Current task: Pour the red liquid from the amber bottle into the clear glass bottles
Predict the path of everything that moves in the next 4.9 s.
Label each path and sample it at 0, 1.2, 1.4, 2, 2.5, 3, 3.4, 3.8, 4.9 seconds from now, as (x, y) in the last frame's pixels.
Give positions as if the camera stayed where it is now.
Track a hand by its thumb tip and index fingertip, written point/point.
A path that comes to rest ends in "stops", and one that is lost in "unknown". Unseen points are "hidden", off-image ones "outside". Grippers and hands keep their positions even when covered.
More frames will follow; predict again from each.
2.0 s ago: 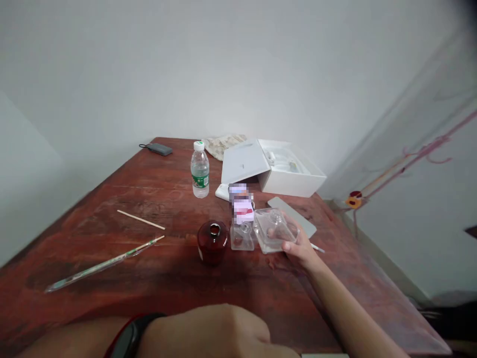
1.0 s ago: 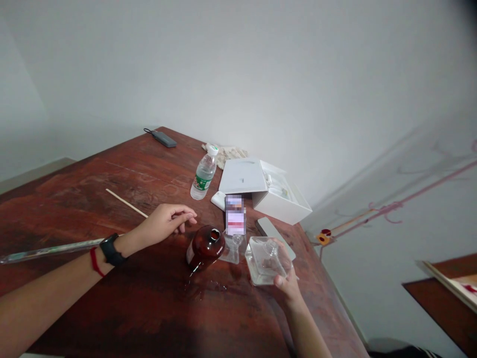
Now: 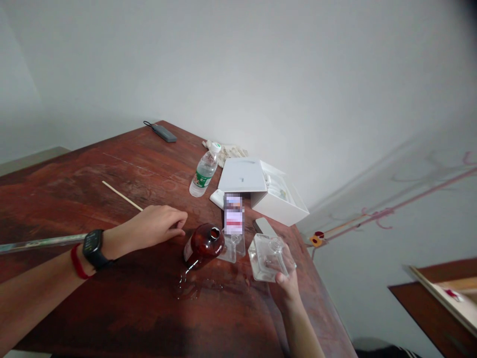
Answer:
large clear square bottle: (271, 258) (251, 260) (252, 259) (253, 257) (256, 256) (259, 254) stops
left hand: (182, 228)/(178, 232) (198, 279)/(215, 236) (194, 277)/(215, 238) (198, 278)/(215, 240) stops
right hand: (276, 274)/(267, 242) (252, 279)/(253, 240) (253, 279)/(254, 239) (251, 280)/(253, 238) (250, 278)/(252, 235) (253, 276)/(252, 232) (256, 277)/(254, 233) (257, 276)/(255, 234) (255, 273)/(250, 227)

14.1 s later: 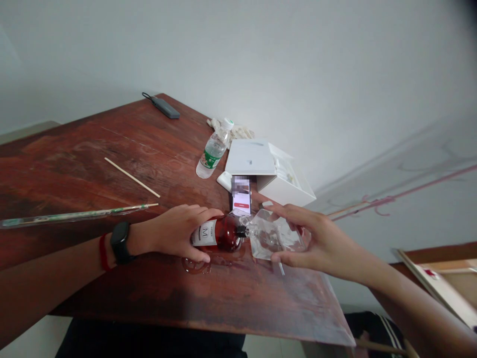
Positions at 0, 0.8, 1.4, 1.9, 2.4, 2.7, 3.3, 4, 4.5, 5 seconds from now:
right hand: (271, 257)/(259, 209) (271, 255)/(259, 210) (271, 254)/(260, 206) (270, 254)/(259, 208) (269, 252)/(256, 206) (269, 252)/(255, 206) (268, 251)/(257, 204) (267, 248)/(254, 202) stops

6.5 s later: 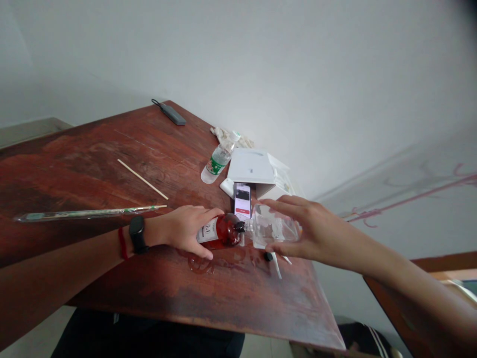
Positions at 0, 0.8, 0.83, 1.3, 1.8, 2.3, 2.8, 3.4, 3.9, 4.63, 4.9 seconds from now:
large clear square bottle: (274, 228) (274, 227) (274, 227) (276, 226) (276, 225) (274, 222) (270, 219) (270, 220) (269, 219) (270, 218) (276, 217)
left hand: (210, 259)/(222, 215) (211, 260)/(222, 217) (211, 260)/(222, 218) (214, 261)/(221, 222) (215, 262)/(223, 222) (216, 262)/(223, 223) (216, 262)/(224, 221) (217, 263)/(224, 223) (217, 264)/(223, 224) (217, 264)/(221, 225) (217, 263)/(225, 221)
right hand: (267, 243)/(257, 204) (267, 243)/(255, 204) (267, 243)/(255, 204) (270, 242)/(255, 202) (269, 241)/(252, 204) (267, 237)/(249, 200) (267, 234)/(247, 195) (267, 234)/(244, 198) (268, 234)/(242, 200) (267, 233)/(244, 199) (268, 235)/(250, 193)

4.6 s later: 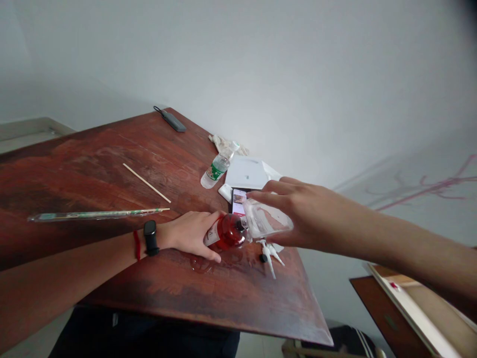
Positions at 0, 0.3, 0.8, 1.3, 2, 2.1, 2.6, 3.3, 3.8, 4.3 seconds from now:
amber bottle with white label: (224, 233) (225, 231) (220, 234) (217, 229) (209, 229) (208, 228) (212, 228) (223, 230) (225, 227) (225, 227)
large clear square bottle: (268, 220) (273, 219) (262, 232) (265, 251) (258, 246) (257, 246) (254, 244) (261, 247) (255, 238) (257, 242)
left hand: (219, 263)/(222, 227) (219, 262)/(225, 224) (213, 264)/(221, 230) (213, 258)/(222, 225) (202, 253)/(213, 219) (202, 252)/(213, 220) (207, 257)/(215, 219) (217, 242)/(222, 209) (208, 240)/(215, 212) (209, 224)/(216, 212)
right hand: (266, 233)/(246, 202) (267, 235)/(250, 198) (259, 246)/(258, 210) (275, 269)/(260, 233) (265, 267)/(258, 234) (264, 266)/(257, 233) (261, 260)/(251, 232) (278, 253)/(252, 229) (257, 253)/(253, 230) (255, 260)/(257, 230)

